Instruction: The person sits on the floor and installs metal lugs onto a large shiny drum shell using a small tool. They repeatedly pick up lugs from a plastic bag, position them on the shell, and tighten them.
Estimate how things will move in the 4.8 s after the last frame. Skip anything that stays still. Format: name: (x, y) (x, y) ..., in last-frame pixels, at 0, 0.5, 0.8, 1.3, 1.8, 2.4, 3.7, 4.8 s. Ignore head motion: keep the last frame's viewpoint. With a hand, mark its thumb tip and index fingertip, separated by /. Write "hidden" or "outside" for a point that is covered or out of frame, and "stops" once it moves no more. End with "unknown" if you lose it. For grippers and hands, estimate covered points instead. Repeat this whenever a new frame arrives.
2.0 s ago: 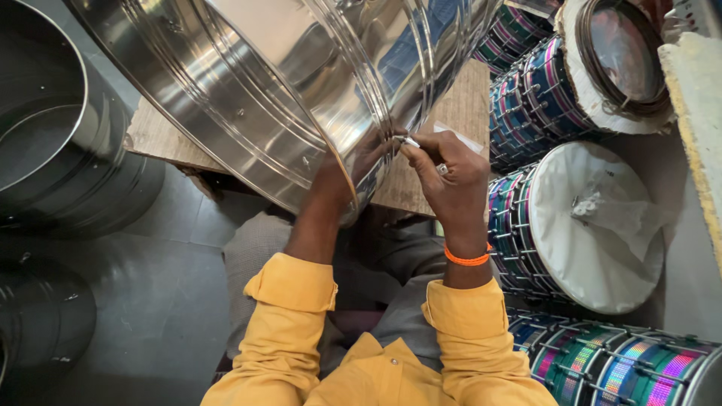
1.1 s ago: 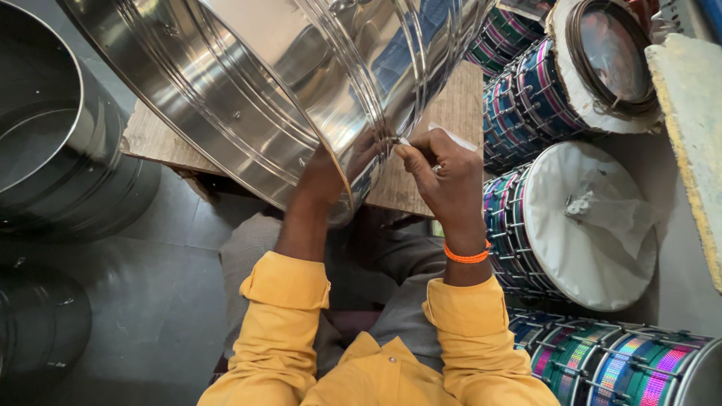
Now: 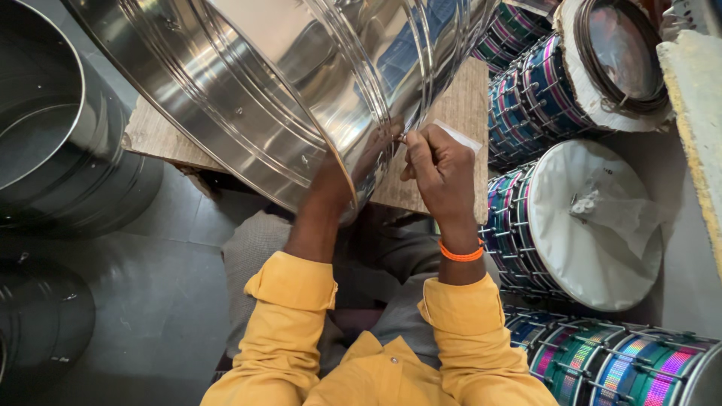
large shiny steel drum shell: (293, 73) (295, 73) (293, 72) (289, 72) (291, 72) (291, 74) (291, 73) (325, 63)
left hand: (372, 143)/(387, 128) (379, 150)/(393, 127) (385, 146)/(385, 122) (385, 137)/(390, 121) (383, 139)/(392, 119) (380, 140)/(387, 117) (386, 141)/(393, 126) (385, 188)/(369, 160)
right hand: (412, 134)/(413, 159) (412, 135)/(411, 160) (408, 146)/(421, 133) (411, 139)/(407, 154) (407, 142)/(415, 148) (405, 142)/(414, 133) (403, 141)/(415, 135) (437, 185)/(435, 183)

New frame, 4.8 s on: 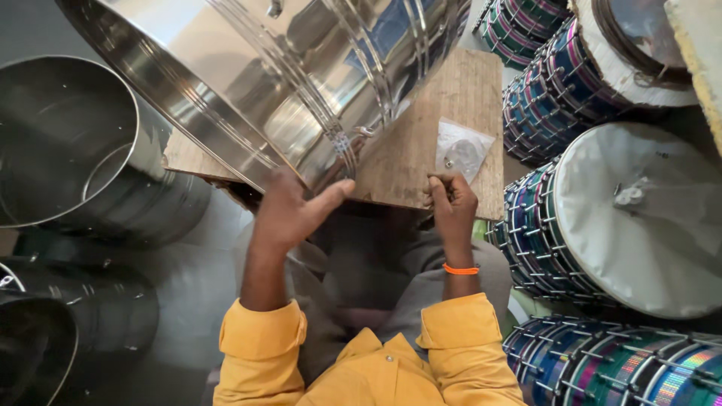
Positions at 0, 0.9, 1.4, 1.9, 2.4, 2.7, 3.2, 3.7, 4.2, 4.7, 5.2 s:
large shiny steel drum shell: (276, 68) (290, 81) (265, 77) (265, 70) (283, 68) (269, 65) (270, 84) (261, 62) stops
small metal lug: hidden hidden hidden hidden hidden hidden hidden hidden hidden (445, 161) (408, 184)
left hand: (344, 190)/(332, 162) (356, 166)/(356, 144) (300, 108)/(270, 75) (351, 168)/(331, 153) (348, 195)/(338, 175) (357, 193)/(340, 187) (340, 207)/(321, 196) (390, 254)/(381, 237) (383, 257)/(378, 240) (374, 257)/(372, 238) (396, 205)/(398, 192)
right hand: (434, 179)/(432, 177) (418, 188)/(416, 188) (411, 191)/(411, 194) (405, 194)/(405, 194) (390, 210)/(392, 207) (385, 216)/(388, 212) (420, 195)/(419, 191) (447, 165)/(445, 160) (449, 163)/(451, 157) (449, 167)/(456, 155) (421, 188)/(416, 161)

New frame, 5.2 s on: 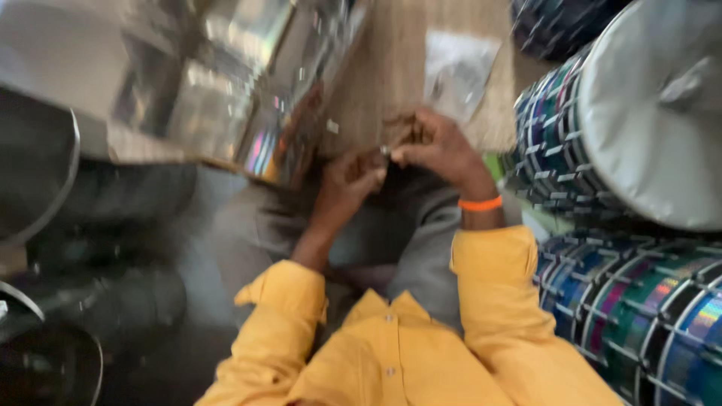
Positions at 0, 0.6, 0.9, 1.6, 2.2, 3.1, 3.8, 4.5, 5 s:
large shiny steel drum shell: (186, 68) (186, 68) (186, 68) (186, 68) (186, 68) (196, 98) (171, 117) (179, 106) (177, 105)
small metal lug: (386, 150) (377, 146) (369, 152) (385, 143) (359, 119) (293, 94) (295, 96) (310, 94) (314, 87)
left hand: (380, 173)/(380, 157) (369, 160)/(368, 151) (367, 159)/(366, 153) (367, 162)/(370, 155) (157, 248)/(183, 231) (328, 91)/(326, 73) (320, 88)/(307, 60) (328, 92)/(320, 58) (328, 84)/(330, 55)
right hand: (400, 152)/(390, 121) (382, 151)/(379, 143) (376, 148)/(380, 154) (389, 144)/(387, 134) (373, 126)/(373, 109) (308, 101)/(304, 86) (305, 97)/(295, 84) (318, 95)/(309, 82) (318, 87)/(315, 79)

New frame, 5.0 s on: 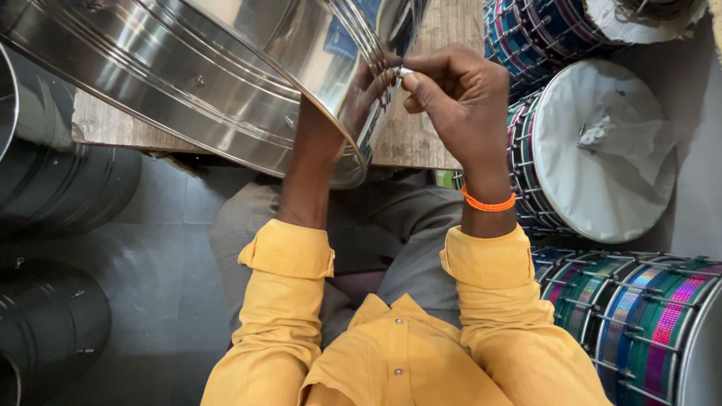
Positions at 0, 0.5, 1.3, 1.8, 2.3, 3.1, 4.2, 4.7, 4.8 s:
large shiny steel drum shell: (231, 68) (229, 55) outside outside outside outside outside outside outside
left hand: (392, 77)/(392, 54) (393, 76)/(388, 52) (387, 88)/(387, 67) (390, 88)/(391, 72) (388, 87)/(392, 72) (377, 92)/(379, 77) (390, 84)/(396, 77) stops
right hand: (408, 73)/(408, 66) (409, 76)/(410, 61) (404, 83)/(419, 61) (403, 82)/(408, 64) (406, 83)/(407, 78) (400, 87)/(407, 90) (403, 84)/(404, 75) stops

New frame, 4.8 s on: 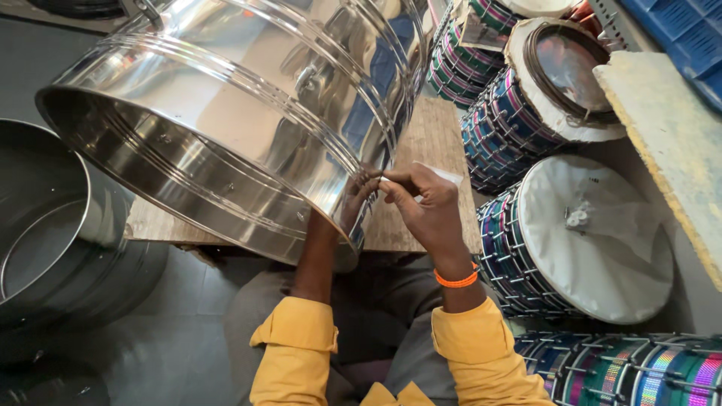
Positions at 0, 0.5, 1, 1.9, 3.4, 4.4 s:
large shiny steel drum shell: (243, 118) (242, 118) (235, 117) (233, 131) (240, 135) (263, 131)
left hand: (375, 182)/(379, 174) (373, 181)/(377, 173) (360, 181)/(369, 172) (356, 175)/(366, 165) (364, 175)/(377, 169) (362, 176)/(363, 176)
right hand: (384, 184)/(384, 177) (384, 182)/(385, 176) (387, 177)/(386, 180) (387, 176)/(388, 178) (393, 176)/(390, 176) (379, 178)/(380, 200)

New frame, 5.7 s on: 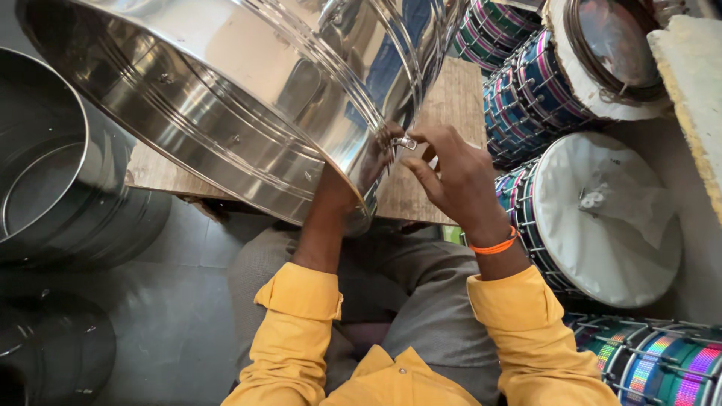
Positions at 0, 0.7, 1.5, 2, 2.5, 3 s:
large shiny steel drum shell: (259, 85) (265, 87) (298, 104) (289, 121) (346, 131) (346, 131)
small metal lug: (406, 143) (412, 140) (432, 157) stops
small dark hand tool: hidden hidden hidden (354, 209) (394, 214) hidden
left hand: (387, 141)/(396, 134) (392, 144)/(400, 132) (305, 184)/(323, 167) (366, 221)/(349, 217) (398, 222)/(398, 196) (357, 247)/(345, 229)
right hand: (406, 154)/(416, 139) (409, 147)/(419, 137) (449, 193)/(447, 186) (439, 201)/(440, 183) (430, 197)/(433, 179) (423, 210)/(424, 192)

